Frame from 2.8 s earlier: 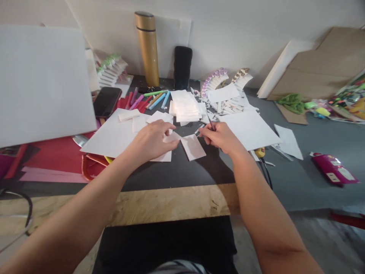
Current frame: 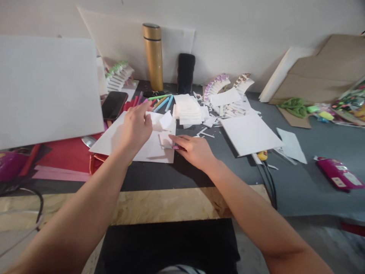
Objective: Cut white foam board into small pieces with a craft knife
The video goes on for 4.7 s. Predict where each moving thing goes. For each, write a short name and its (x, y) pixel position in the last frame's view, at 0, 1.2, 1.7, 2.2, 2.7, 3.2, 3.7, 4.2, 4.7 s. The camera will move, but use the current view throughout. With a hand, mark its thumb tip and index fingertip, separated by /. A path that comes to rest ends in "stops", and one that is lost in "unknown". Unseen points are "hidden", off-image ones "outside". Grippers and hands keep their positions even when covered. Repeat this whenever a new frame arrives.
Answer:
craft knife with dark red handle: (177, 147) (208, 133) (204, 134) (204, 135) (211, 130) (213, 129) (216, 124) (215, 130) (221, 131)
palm-sized white foam board piece: (166, 142) (202, 151) (201, 151) (202, 150) (202, 148) (205, 142) (198, 134) (194, 143) (199, 151)
small white foam board rectangle: hidden (197, 146) (195, 147) (196, 147) (195, 145) (194, 136) (178, 116) (176, 114) (173, 113)
left hand: (150, 117)/(155, 103) (196, 159)/(194, 132) (190, 155)/(193, 139) (197, 158)/(192, 138) (197, 157)/(191, 141) (195, 145)/(193, 128) (181, 122)/(174, 114) (178, 120)/(172, 114) (174, 118)/(168, 111)
right hand: (177, 146)/(169, 136) (194, 139)/(196, 137) (191, 138)/(194, 138) (190, 138)/(193, 138) (201, 143)/(202, 136) (200, 138)/(208, 134) (204, 132)/(209, 130) (206, 144)/(203, 144) (205, 145)/(208, 146)

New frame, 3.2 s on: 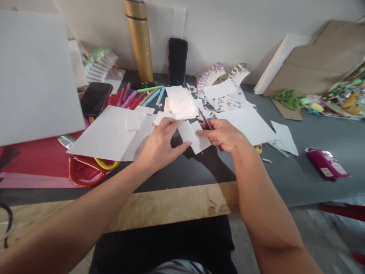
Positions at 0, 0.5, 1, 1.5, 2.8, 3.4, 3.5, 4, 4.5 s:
craft knife with dark red handle: (208, 124) (211, 119) (209, 125) (216, 126) (200, 128) (207, 128) (200, 133) (200, 138) (201, 144)
palm-sized white foam board piece: (199, 138) (191, 130) (187, 140) (192, 148) (191, 146) (196, 141) (196, 146) (184, 149) (189, 139)
small white foam board rectangle: (186, 132) (168, 110) (166, 108) (162, 107) (184, 139) (175, 117) (166, 109) (160, 105) (177, 122)
left hand: (188, 142)/(186, 124) (171, 117)/(164, 108) (168, 115)/(162, 108) (163, 112)/(157, 105) (185, 148)/(180, 134) (178, 127)/(172, 112) (170, 120)/(164, 106) (163, 116)/(155, 102) (179, 133)/(176, 117)
right hand: (194, 134)/(202, 129) (197, 128)/(203, 125) (200, 140)/(197, 141) (198, 142)/(202, 143) (189, 135)/(196, 136) (199, 134)/(197, 134) (195, 138)/(193, 141) (179, 160)/(196, 136) (196, 151)/(193, 117)

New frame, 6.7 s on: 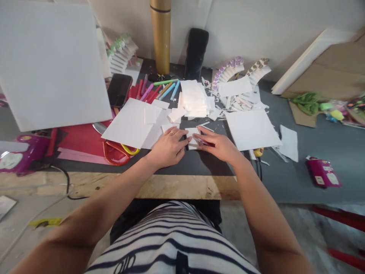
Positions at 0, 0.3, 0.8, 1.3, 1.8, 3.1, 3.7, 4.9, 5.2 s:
left hand: (183, 145)/(190, 141) (179, 139)/(190, 132) (184, 139)/(187, 138) (185, 139)/(188, 138) (192, 150)/(193, 146) (192, 147)/(192, 145) stops
right hand: (200, 146)/(192, 134) (199, 147)/(192, 135) (199, 147)/(192, 135) (199, 147)/(192, 135) (201, 146)/(194, 133) (206, 140)/(200, 130) (200, 138)/(196, 129) (200, 141)/(195, 129) (200, 141)/(195, 130)

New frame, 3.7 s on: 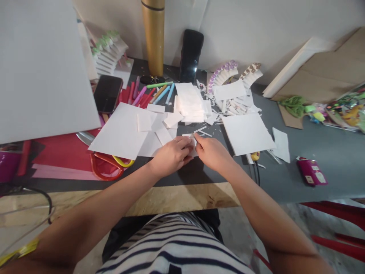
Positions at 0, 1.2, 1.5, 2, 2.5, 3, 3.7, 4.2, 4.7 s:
right hand: (199, 145)/(194, 135) (199, 148)/(193, 134) (199, 148)/(193, 136) (200, 151)/(194, 138) (202, 149)/(195, 134) (200, 151)/(195, 138) (200, 153)/(196, 141) (201, 156)/(197, 143) (202, 159)/(198, 146)

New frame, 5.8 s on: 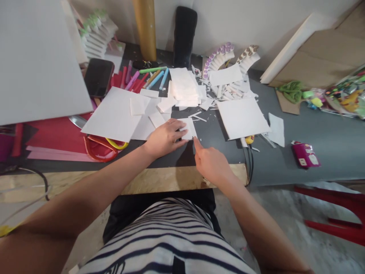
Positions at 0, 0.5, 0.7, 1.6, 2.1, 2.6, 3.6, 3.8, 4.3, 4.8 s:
craft knife with dark red handle: hidden hidden hidden hidden hidden hidden (208, 146) (202, 133) (200, 133) (195, 125)
right hand: (199, 155)/(196, 139) (200, 160)/(196, 143) (203, 162)/(198, 145) (191, 130)/(188, 119) (192, 133)/(189, 122) (197, 146)/(193, 133) (202, 150)/(206, 140) (194, 140)/(201, 134) (195, 140)/(199, 133) (199, 132)/(195, 120)

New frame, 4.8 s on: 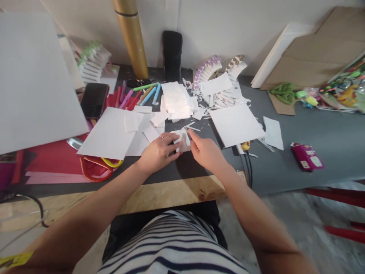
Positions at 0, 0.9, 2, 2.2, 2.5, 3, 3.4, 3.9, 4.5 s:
craft knife with dark red handle: (189, 137) hidden hidden hidden (194, 147) (197, 142) (202, 135) (192, 142) (210, 131)
narrow white foam board strip: hidden hidden hidden hidden (187, 141) (188, 137) (191, 133) stops
right hand: (193, 144)/(189, 132) (187, 143)/(183, 132) (195, 163)/(189, 148) (199, 169)/(193, 154) (192, 154)/(196, 148) (194, 148)/(196, 142) (200, 139)/(203, 138) (189, 147)/(189, 146) (203, 134)/(204, 142)

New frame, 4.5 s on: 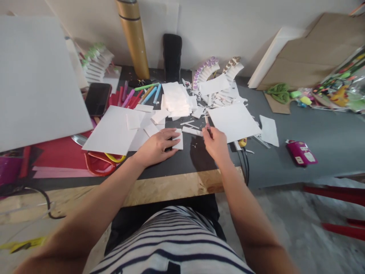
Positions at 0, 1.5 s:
craft knife with dark red handle: (208, 128) (187, 136)
narrow white foam board strip: (192, 131) (201, 124)
left hand: (178, 149)/(181, 144) (171, 145)/(179, 146)
right hand: (202, 131)/(202, 138) (183, 145)/(181, 135)

